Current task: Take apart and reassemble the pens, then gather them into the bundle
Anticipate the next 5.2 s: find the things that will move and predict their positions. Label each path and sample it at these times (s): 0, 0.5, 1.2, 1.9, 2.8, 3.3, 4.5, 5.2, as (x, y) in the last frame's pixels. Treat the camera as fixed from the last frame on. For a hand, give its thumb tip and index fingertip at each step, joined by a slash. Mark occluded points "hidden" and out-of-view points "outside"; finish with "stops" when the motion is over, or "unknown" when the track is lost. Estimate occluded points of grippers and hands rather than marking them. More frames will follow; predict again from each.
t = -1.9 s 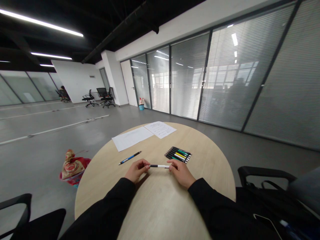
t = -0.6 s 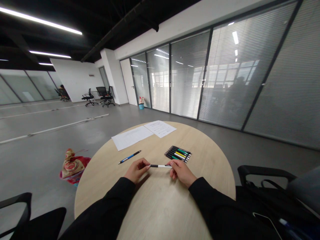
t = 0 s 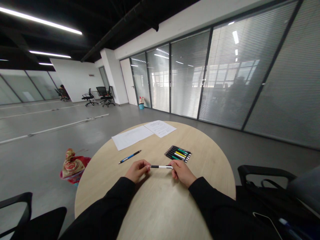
left hand: (152, 167)/(149, 169) (152, 166)/(149, 170) (153, 169)/(149, 169) (152, 167)/(151, 166) (151, 166)/(150, 159) (150, 162)/(146, 173) (150, 162)/(149, 169) (152, 166)/(149, 169)

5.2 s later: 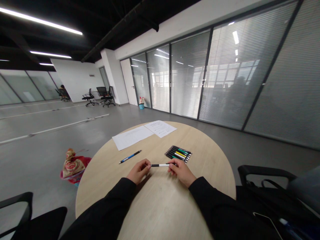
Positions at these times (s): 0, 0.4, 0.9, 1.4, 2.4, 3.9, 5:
white pen with black grip: (162, 165) (161, 165) (161, 166) (161, 166) (161, 166) (159, 167) (157, 169)
left hand: (152, 166)/(149, 169) (153, 168)/(152, 165) (151, 163)/(147, 173) (153, 168)/(150, 169) (152, 166)/(150, 167) (150, 162)/(148, 166) (158, 169)/(157, 174)
right hand: (169, 165)/(167, 165) (168, 165)/(167, 166) (168, 166)/(167, 166) (168, 166)/(167, 166) (168, 166)/(167, 166) (167, 171)/(164, 168) (158, 190)/(158, 191)

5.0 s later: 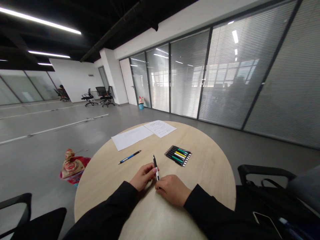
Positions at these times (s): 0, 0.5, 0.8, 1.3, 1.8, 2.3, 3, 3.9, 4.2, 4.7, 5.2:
white pen with black grip: (157, 169) (156, 170) (157, 169) (157, 169) (157, 168) (157, 169) (155, 166) (172, 162) stops
left hand: (158, 169)/(157, 174) (158, 169)/(156, 176) (158, 168)/(155, 175) (159, 168)/(157, 174) (159, 168)/(157, 174) (159, 168)/(157, 175) (156, 165)/(157, 169) (154, 168)/(153, 169) (154, 168)/(153, 170) (153, 168)/(153, 169) (141, 164)/(144, 160)
right hand: (158, 190)/(158, 191) (158, 190)/(158, 190) (158, 190)/(158, 190) (160, 191)/(157, 190) (161, 189)/(159, 191) (161, 190)/(158, 190) (164, 177)/(161, 172) (181, 167)/(181, 167) (182, 166)/(182, 166) (181, 165)/(182, 165) (169, 177)/(171, 179)

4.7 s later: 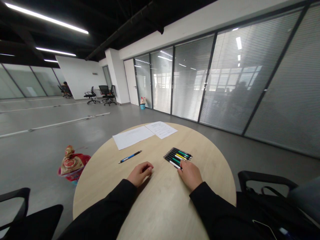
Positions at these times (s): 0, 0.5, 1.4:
blue pen with black grip: (130, 157) (130, 156) (139, 163)
left hand: (153, 169)/(153, 170) (140, 164)/(143, 160) (137, 163)/(142, 162)
right hand: (180, 168)/(181, 167) (168, 179)/(170, 181) (169, 177)/(170, 180)

